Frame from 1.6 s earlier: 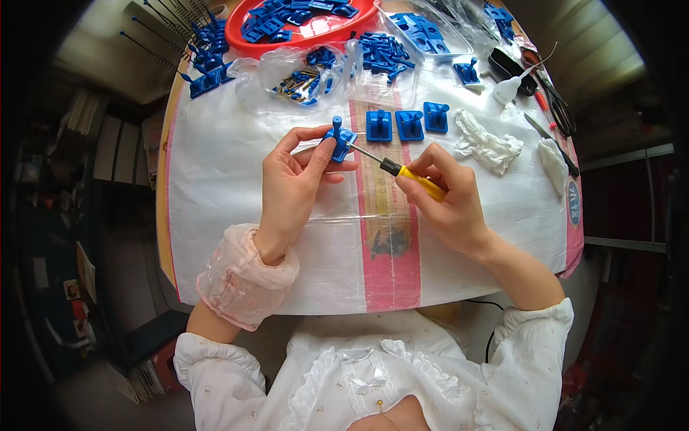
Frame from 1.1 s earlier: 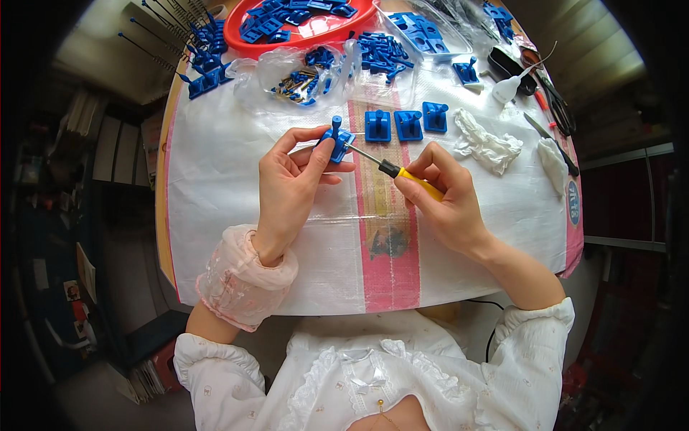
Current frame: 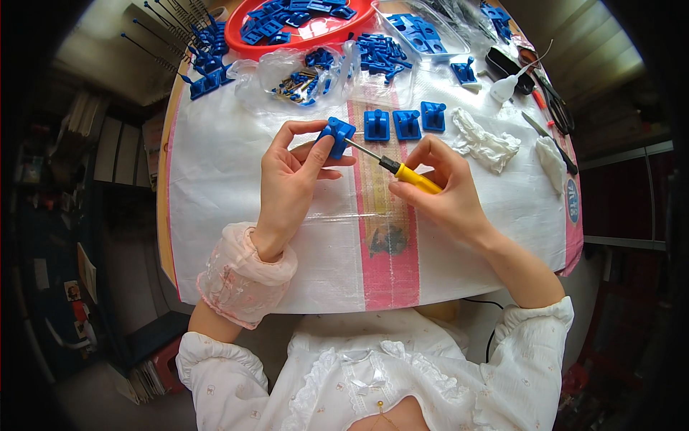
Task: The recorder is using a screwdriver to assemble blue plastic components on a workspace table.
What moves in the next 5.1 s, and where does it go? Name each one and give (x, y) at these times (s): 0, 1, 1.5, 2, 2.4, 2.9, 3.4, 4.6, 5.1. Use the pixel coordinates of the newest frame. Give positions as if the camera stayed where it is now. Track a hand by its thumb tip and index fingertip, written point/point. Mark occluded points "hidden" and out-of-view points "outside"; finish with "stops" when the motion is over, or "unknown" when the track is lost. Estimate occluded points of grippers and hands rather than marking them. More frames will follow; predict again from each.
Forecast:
yellow-handled screwdriver: (398, 169) (400, 172) (400, 172) (401, 172) (400, 176) (402, 165) (404, 171) (434, 139) (420, 149)
blue plastic base with peg: (336, 138) (338, 142) (338, 141) (338, 141) (338, 141) (338, 138) (335, 152) (334, 132) (337, 139)
right hand: (393, 179)/(410, 168) (398, 183)/(403, 187) (397, 181)/(400, 187) (401, 176)/(406, 188) (403, 170)/(400, 190) (404, 168)/(402, 169) (405, 181)/(406, 162) (423, 156)/(426, 130) (415, 164)/(413, 139)

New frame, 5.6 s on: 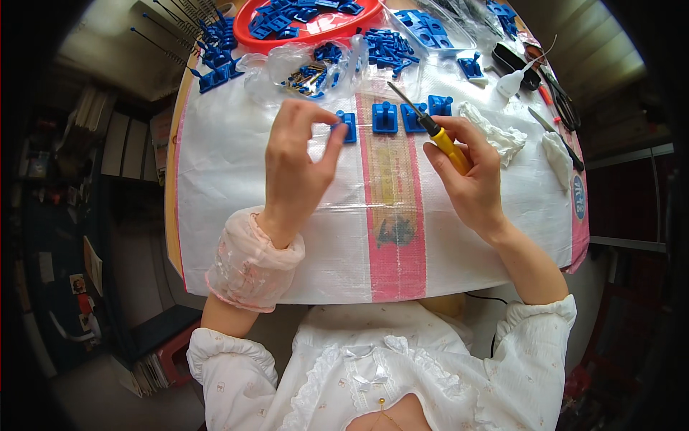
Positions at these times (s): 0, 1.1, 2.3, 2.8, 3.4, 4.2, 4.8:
yellow-handled screwdriver: (435, 131) (430, 137) (449, 121) (441, 146) (436, 143) (429, 152) (420, 160)
blue plastic base with peg: (384, 119) (389, 125) (387, 154) (366, 132) (364, 133) (358, 138) (352, 142)
left hand: (347, 136)/(338, 115) (392, 147)/(392, 121) (376, 145)/(387, 128) (350, 125)/(368, 113) (352, 125)/(368, 114) (364, 137)/(372, 125) (362, 139)/(371, 130)
right hand: (428, 148)/(430, 123) (427, 152)/(427, 128) (445, 136)/(448, 114) (444, 158)/(449, 138) (435, 154)/(445, 141) (431, 161)/(436, 149) (421, 159)/(423, 167)

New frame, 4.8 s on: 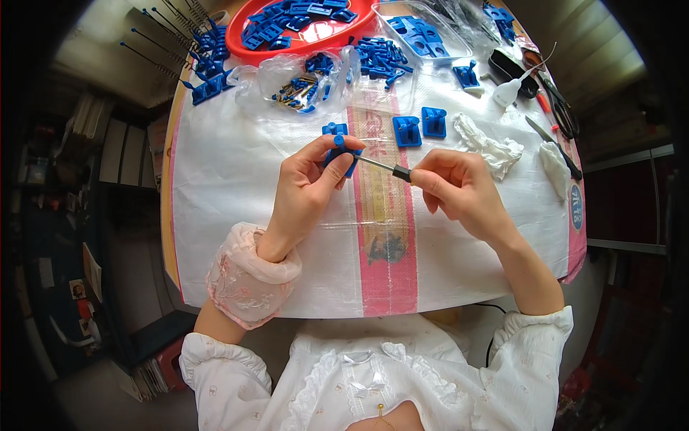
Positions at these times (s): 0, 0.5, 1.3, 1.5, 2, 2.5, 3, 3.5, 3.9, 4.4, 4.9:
yellow-handled screwdriver: (411, 177) (408, 180) (411, 176) (412, 173) (418, 159) (420, 165) (416, 171) (418, 176) (414, 185) (419, 175) (418, 188)
left hand: (352, 156)/(361, 146) (351, 158)/(359, 147) (349, 152)/(360, 139) (350, 147)/(348, 118) (352, 149)/(349, 124) (352, 155)/(352, 125) (354, 156)/(351, 121) (356, 163)/(355, 127) (357, 162)/(355, 124) stops
right hand: (413, 176)/(415, 183) (413, 172)/(413, 189) (410, 184)/(414, 171) (413, 183)/(418, 169) (417, 168)/(420, 151) (418, 175)/(422, 159) (412, 180)/(412, 166) (412, 183)/(417, 173) (408, 187)/(412, 188) (412, 183)/(424, 176) (423, 169)/(411, 201)

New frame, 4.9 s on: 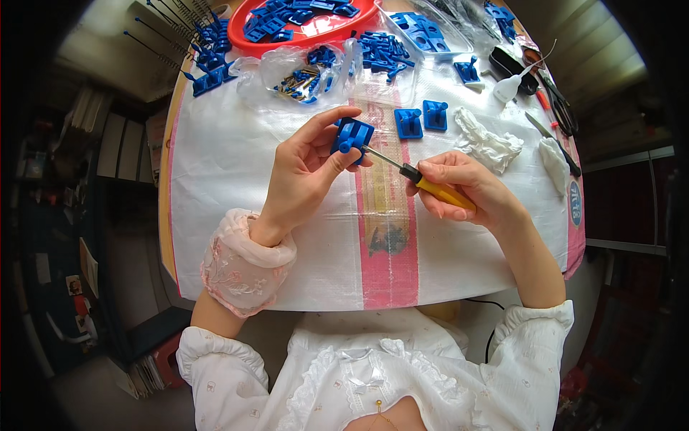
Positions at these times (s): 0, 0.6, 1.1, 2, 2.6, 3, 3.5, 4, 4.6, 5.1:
yellow-handled screwdriver: (419, 179) (416, 168) (419, 167) (428, 189) (422, 176) (420, 173) (421, 174) (454, 138) (438, 147) (432, 140)
blue plastic base with peg: (352, 139) (348, 142) (350, 142) (360, 147) (352, 145) (359, 151) (360, 156) (360, 145) (361, 157) (339, 140)
blue plastic base with peg: (408, 123) (408, 123) (408, 123) (408, 123) (408, 123) (408, 123) (408, 123) (408, 123) (403, 126) (397, 140)
left hand: (359, 154)/(357, 111) (359, 149)/(355, 118) (361, 154)/(359, 118) (365, 162)/(367, 121) (365, 155)/(358, 121) (365, 161)/(361, 137) (356, 158)/(361, 147) (358, 156)/(358, 136) (358, 159)/(357, 147) (337, 140)/(330, 125)
right hand: (424, 160)/(412, 192) (406, 180)/(416, 163) (412, 176)/(409, 160) (428, 165)/(405, 202) (412, 184)/(416, 178) (415, 175)/(412, 178) (416, 177)/(417, 177) (434, 140)/(436, 128) (422, 152)/(419, 108) (409, 147)/(407, 118)

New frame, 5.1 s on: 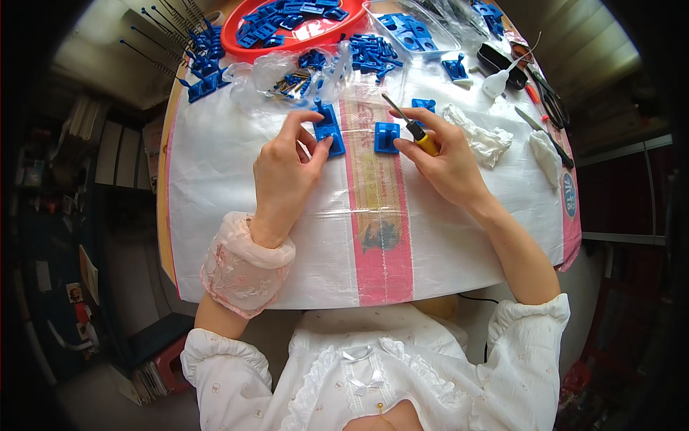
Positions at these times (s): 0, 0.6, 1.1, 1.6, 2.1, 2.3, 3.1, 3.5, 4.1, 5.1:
yellow-handled screwdriver: (421, 137) (421, 154) (413, 136) (409, 154) (409, 153) (408, 156) (421, 145) (424, 145) (420, 151) (418, 150)
blue plastic base with peg: (386, 138) (381, 163) (361, 150) (338, 134) (337, 136) (336, 136) (345, 140) (349, 146) (350, 153) (345, 144)
left hand: (328, 140)/(321, 126) (376, 176)/(375, 138) (351, 148)/(367, 127) (324, 131)/(337, 114) (329, 136)/(337, 114) (336, 137)/(343, 117) (347, 150)/(353, 120) (355, 154)/(360, 131) (355, 157)/(362, 140) (352, 151)/(355, 131)
right hand: (399, 144)/(396, 116) (393, 164)/(388, 149) (408, 150)/(424, 129) (411, 164)/(414, 147) (415, 163)/(415, 144) (411, 166)/(414, 148) (423, 152)/(425, 138) (428, 153)/(425, 135) (426, 157)/(421, 141) (415, 160)/(432, 148)

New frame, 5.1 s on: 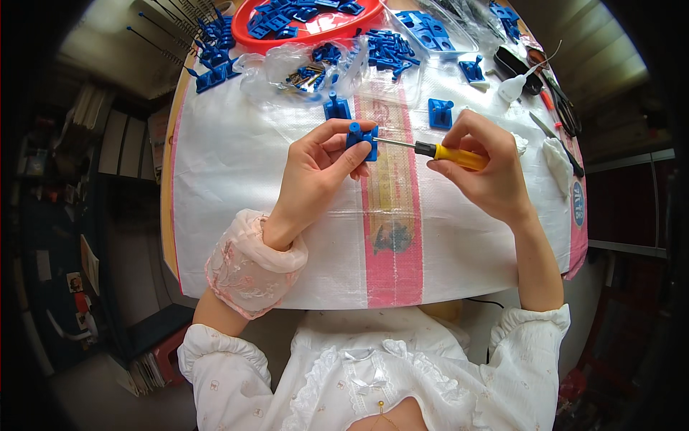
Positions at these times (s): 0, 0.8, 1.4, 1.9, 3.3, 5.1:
yellow-handled screwdriver: (436, 152) (445, 164) (439, 159) (439, 165) (434, 153) (433, 158)
left hand: (368, 149)/(372, 129) (379, 164)/(386, 138) (371, 155)/(377, 133) (374, 159)/(381, 133) (366, 150)/(371, 127) (367, 149)/(370, 125)
right hand: (432, 162)/(450, 151) (443, 159)/(450, 172) (432, 167)/(447, 162) (435, 161)/(443, 167) (431, 164)/(442, 149) (428, 161)/(436, 155)

